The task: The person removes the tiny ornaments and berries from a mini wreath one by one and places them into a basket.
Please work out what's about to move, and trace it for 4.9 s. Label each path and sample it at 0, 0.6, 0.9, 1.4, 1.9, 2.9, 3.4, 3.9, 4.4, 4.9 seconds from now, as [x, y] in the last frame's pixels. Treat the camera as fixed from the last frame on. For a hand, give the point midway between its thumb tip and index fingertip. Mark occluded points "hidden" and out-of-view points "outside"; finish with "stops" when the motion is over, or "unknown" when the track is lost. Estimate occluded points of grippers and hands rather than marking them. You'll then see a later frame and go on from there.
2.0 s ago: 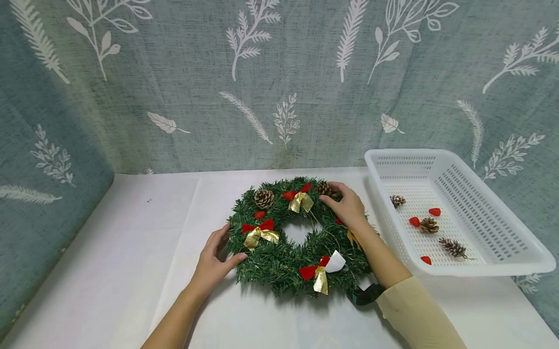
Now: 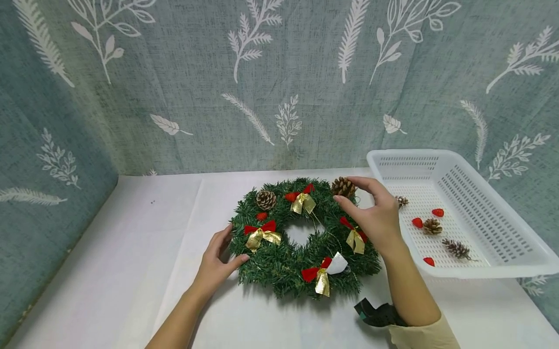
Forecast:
golden brown pine cone: [343, 188] [361, 185] [376, 182] [404, 177] [432, 175] [403, 214] stops
right hand: [334, 190] [351, 188] [366, 184] [394, 178] [424, 175] [446, 175] [441, 173] [423, 172] [396, 175] [353, 182]

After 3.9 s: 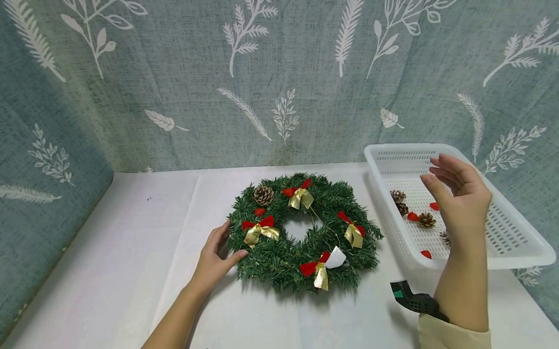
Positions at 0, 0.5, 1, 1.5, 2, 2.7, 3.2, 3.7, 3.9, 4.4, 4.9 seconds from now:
right hand: [421, 166] [394, 169] [351, 177] [316, 174] [299, 159] [291, 134] [287, 145] [285, 159] [285, 165] [282, 177] [280, 188]

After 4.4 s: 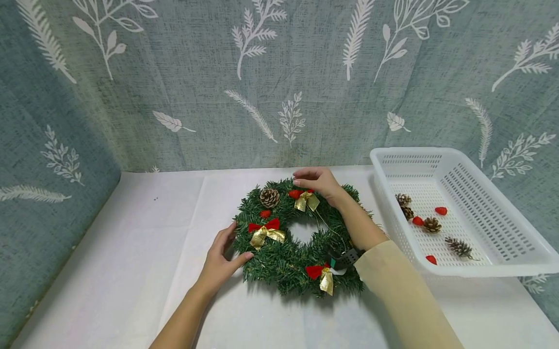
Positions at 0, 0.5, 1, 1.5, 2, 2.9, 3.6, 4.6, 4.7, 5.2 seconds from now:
small red berry ornament: [295, 194] [294, 193] [294, 194] [296, 191] [300, 182] [298, 177] [316, 186] [357, 188] [359, 187] [374, 184]
right hand: [288, 179] [285, 190] [284, 196] [285, 193] [289, 183] [288, 178] [306, 190] [346, 191] [347, 190] [361, 186]

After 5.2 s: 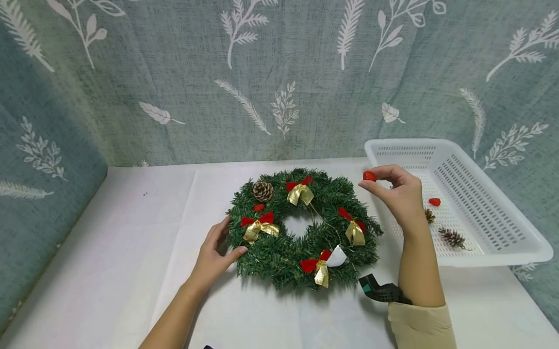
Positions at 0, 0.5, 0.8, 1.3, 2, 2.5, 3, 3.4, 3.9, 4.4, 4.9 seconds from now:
small red berry ornament: [369, 176] [395, 174] [417, 175] [434, 179] [441, 239] stops
right hand: [356, 179] [381, 178] [403, 177] [417, 180] [435, 181] [434, 177] [423, 172] [409, 169] [384, 174] [355, 180] [307, 188]

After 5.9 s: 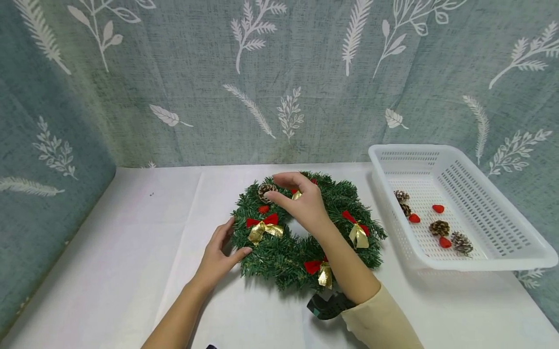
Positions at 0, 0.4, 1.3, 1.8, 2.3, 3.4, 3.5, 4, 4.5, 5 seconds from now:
white-tipped pine cone: [267, 191] [267, 191] [268, 192] [269, 193] [270, 187] [271, 194] [274, 196] [293, 198] [316, 187] [351, 175]
right hand: [264, 187] [258, 184] [259, 189] [259, 190] [261, 186] [263, 196] [266, 198] [286, 201] [309, 191] [343, 179]

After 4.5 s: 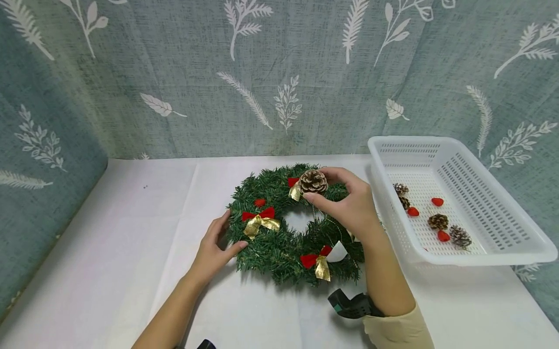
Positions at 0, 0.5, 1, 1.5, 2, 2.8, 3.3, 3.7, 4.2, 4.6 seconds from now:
white-tipped pine cone: [313, 182] [350, 171] [395, 164] [441, 167] [461, 171] [439, 246] stops
right hand: [306, 186] [342, 173] [386, 166] [431, 165] [453, 168] [431, 156] [402, 154] [383, 156] [354, 163] [326, 170]

